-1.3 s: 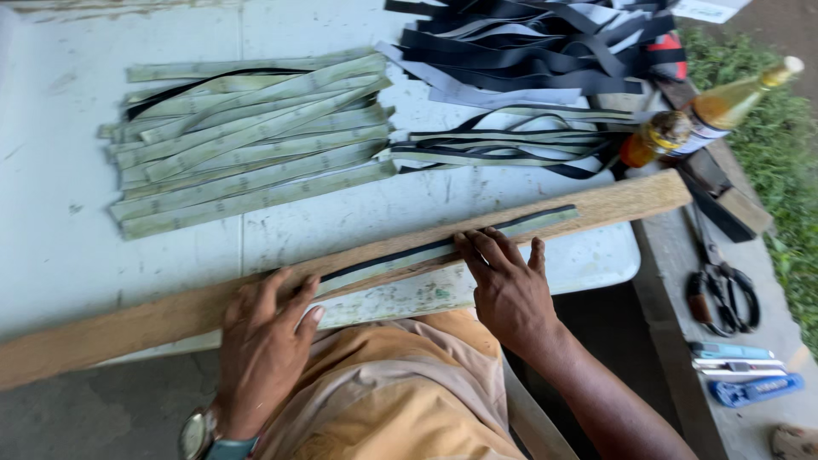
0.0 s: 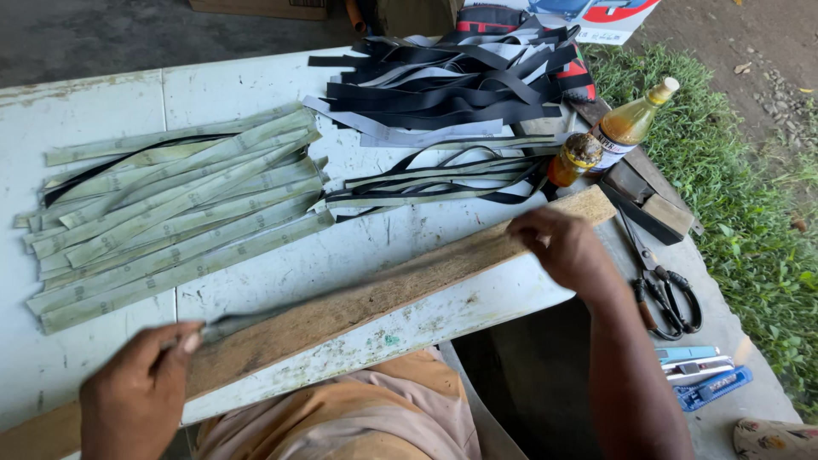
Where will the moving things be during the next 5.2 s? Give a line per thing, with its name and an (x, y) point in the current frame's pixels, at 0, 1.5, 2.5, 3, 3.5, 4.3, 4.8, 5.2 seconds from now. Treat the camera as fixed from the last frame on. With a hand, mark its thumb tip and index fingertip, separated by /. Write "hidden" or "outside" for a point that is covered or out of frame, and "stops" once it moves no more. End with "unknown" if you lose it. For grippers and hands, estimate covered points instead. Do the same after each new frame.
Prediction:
green strip with folded black edge: (358, 284) (463, 193) (368, 254) (413, 220) (442, 197) stops
green strip with black backing: (189, 271) (201, 269) (186, 293) (156, 326) (332, 292) (361, 314) (353, 316) (344, 313)
left hand: (194, 340)/(192, 326) (179, 344)/(159, 333) (175, 287)/(182, 284) (138, 324)/(140, 318) (321, 299)/(317, 286) (195, 352)/(200, 346) (456, 268)/(471, 244) (446, 277)/(467, 258)
right hand: (516, 233)/(510, 227) (335, 211)/(346, 210) (374, 246)/(346, 212) (497, 168)/(481, 164) (402, 296)/(378, 240) (487, 250)/(478, 240) (487, 259)/(484, 238) (495, 263)/(488, 213)

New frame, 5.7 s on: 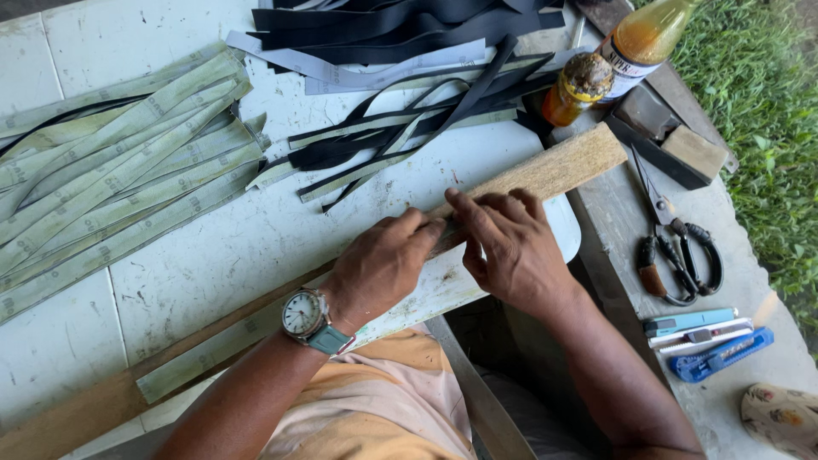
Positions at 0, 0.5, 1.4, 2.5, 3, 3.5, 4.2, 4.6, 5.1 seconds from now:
green strip with black backing: (288, 316) (288, 314) (307, 301) (328, 295) (349, 292) (345, 292) (358, 290) (380, 308) (429, 245)
left hand: (418, 249)/(439, 225) (413, 255)/(419, 249) (392, 272)/(400, 255) (363, 298)/(372, 277) (352, 294)/(364, 278) (338, 309)/(349, 285) (325, 323)/(344, 296) (355, 320)/(366, 303) (414, 249)/(426, 237)
right hand: (473, 244)/(452, 189) (468, 253)/(450, 215) (458, 282)/(428, 233) (477, 270)/(429, 230) (432, 308)/(396, 261) (422, 306)/(379, 265) (508, 240)/(493, 218) (507, 270)/(500, 259) (552, 194)/(535, 167)

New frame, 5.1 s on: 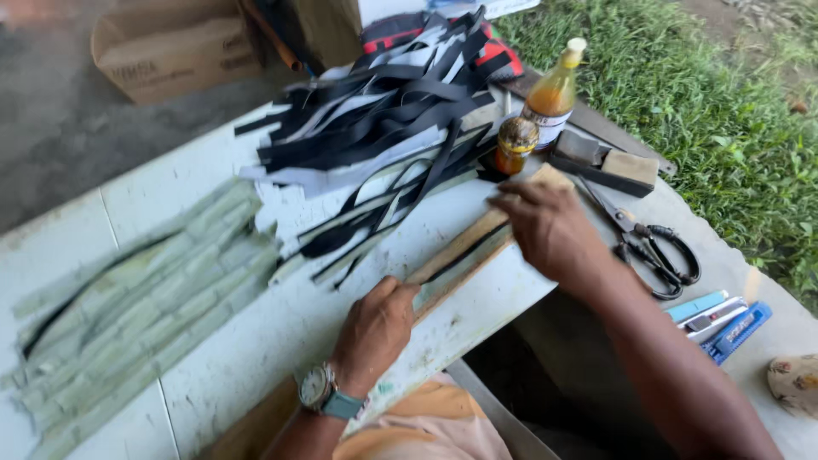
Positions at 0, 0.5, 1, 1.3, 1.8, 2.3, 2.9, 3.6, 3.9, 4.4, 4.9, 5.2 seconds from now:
green strip with black backing: (421, 289) (391, 298) (380, 303) (377, 309) (366, 320) (365, 319) (364, 328) (364, 334) (364, 333) (368, 332) (342, 352) (360, 328)
left hand: (408, 295)/(417, 283) (398, 304)/(401, 298) (385, 318)/(392, 305) (379, 327)/(386, 316) (359, 343)/(372, 326) (348, 349)/(359, 330) (337, 361)/(345, 342) (318, 380)/(325, 357) (312, 382)/(322, 358) (314, 383)/(310, 358) (323, 398)/(313, 363) (320, 400)/(310, 364)
right hand: (513, 221)/(492, 202) (457, 310)/(425, 271) (446, 317)/(410, 280) (443, 325)/(404, 289) (432, 330)/(395, 296) (424, 335)/(381, 306) (403, 351)/(363, 321) (387, 367)/(353, 329) (379, 386)/(338, 341) (371, 397)/(328, 344) (434, 324)/(391, 292) (485, 291)/(442, 254)

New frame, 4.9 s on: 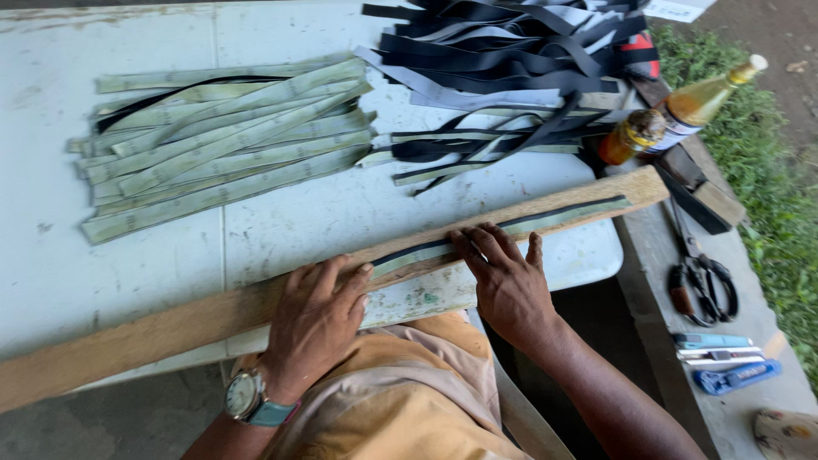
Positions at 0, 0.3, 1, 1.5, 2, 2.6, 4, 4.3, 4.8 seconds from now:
green strip with black backing: (468, 243) (478, 234) (500, 238) (487, 243) (464, 161) (531, 146) stops
green strip with black backing: hidden (237, 195) (237, 195) (237, 195) (237, 195) (237, 195) (222, 195) (229, 192) (265, 168)
left hand: (367, 301)/(368, 267) (364, 301)/(363, 267) (366, 283)/(362, 261) (372, 288)/(372, 279) (320, 250)/(311, 236) (293, 278)/(291, 268) (264, 253)/(257, 239) (293, 166)/(286, 135) (271, 180)/(257, 168)
right hand: (486, 275)/(457, 231) (541, 263)/(514, 215) (619, 212)/(617, 204) (611, 211)/(614, 200) (569, 101)/(561, 95) (502, 158)/(460, 119) (362, 142)/(363, 148) (337, 158)/(338, 141) (292, 141)/(295, 137)

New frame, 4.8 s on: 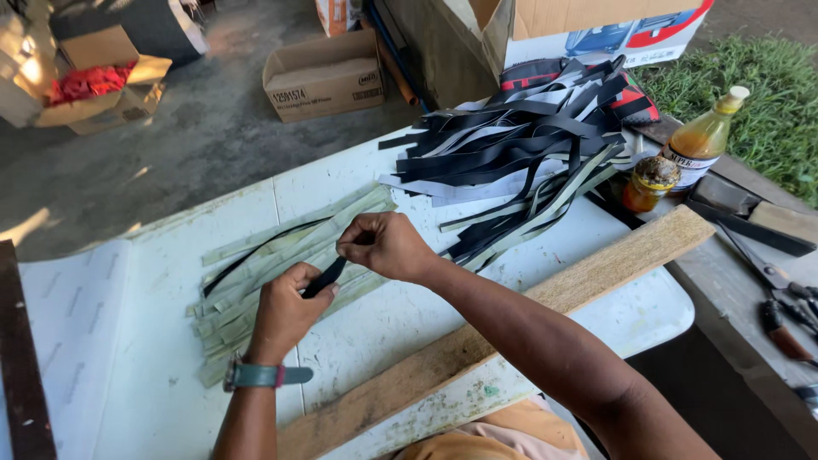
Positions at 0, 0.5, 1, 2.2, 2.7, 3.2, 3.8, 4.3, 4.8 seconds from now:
green strip with black backing: (326, 275) (405, 248) (442, 303) (457, 314) (569, 245) (469, 271) (527, 292) (451, 333) (446, 320)
left hand: (333, 281)/(322, 274) (332, 332)/(325, 285) (330, 369)/(331, 354) (556, 280)/(559, 266) (539, 224)/(517, 193) (344, 291)/(328, 268) (545, 314)/(529, 297) (347, 386)/(348, 384) (315, 366)/(299, 351)
right hand: (344, 249)/(346, 246) (497, 174)/(496, 153) (586, 220)/(580, 212) (587, 267)/(580, 254) (544, 292)/(542, 226) (585, 280)/(571, 274) (575, 301)/(557, 294) (559, 286)/(554, 274) (565, 277)/(558, 269)

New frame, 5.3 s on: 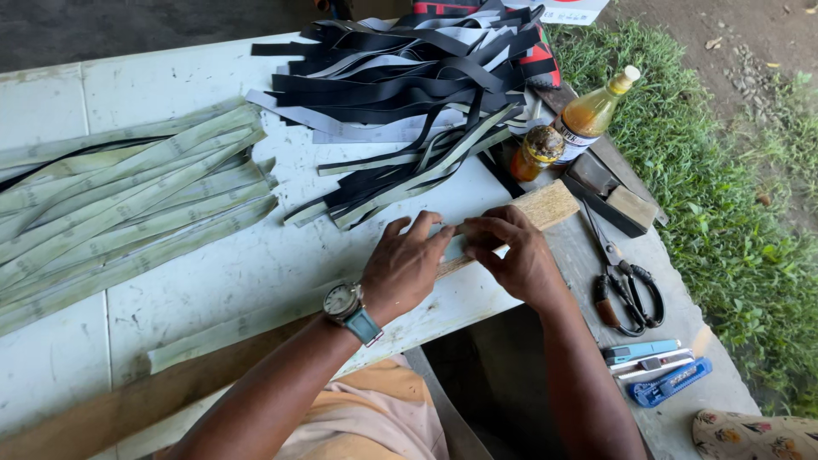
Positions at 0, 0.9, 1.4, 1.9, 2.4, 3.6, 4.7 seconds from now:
green strip with black backing: (309, 302) (308, 306) (309, 304) (313, 296) (329, 298) (358, 288) (411, 268)
left hand: (440, 256)/(451, 229) (438, 263)/(436, 256) (425, 268)/(424, 264) (405, 273)/(404, 269) (391, 282)/(389, 280) (346, 307)/(357, 287) (388, 279)/(392, 277)
right hand: (468, 250)/(467, 223) (469, 257)/(463, 215) (457, 282)/(455, 247) (451, 290)/(437, 249) (441, 298)/(421, 252) (476, 258)/(473, 251) (459, 297)/(439, 248)

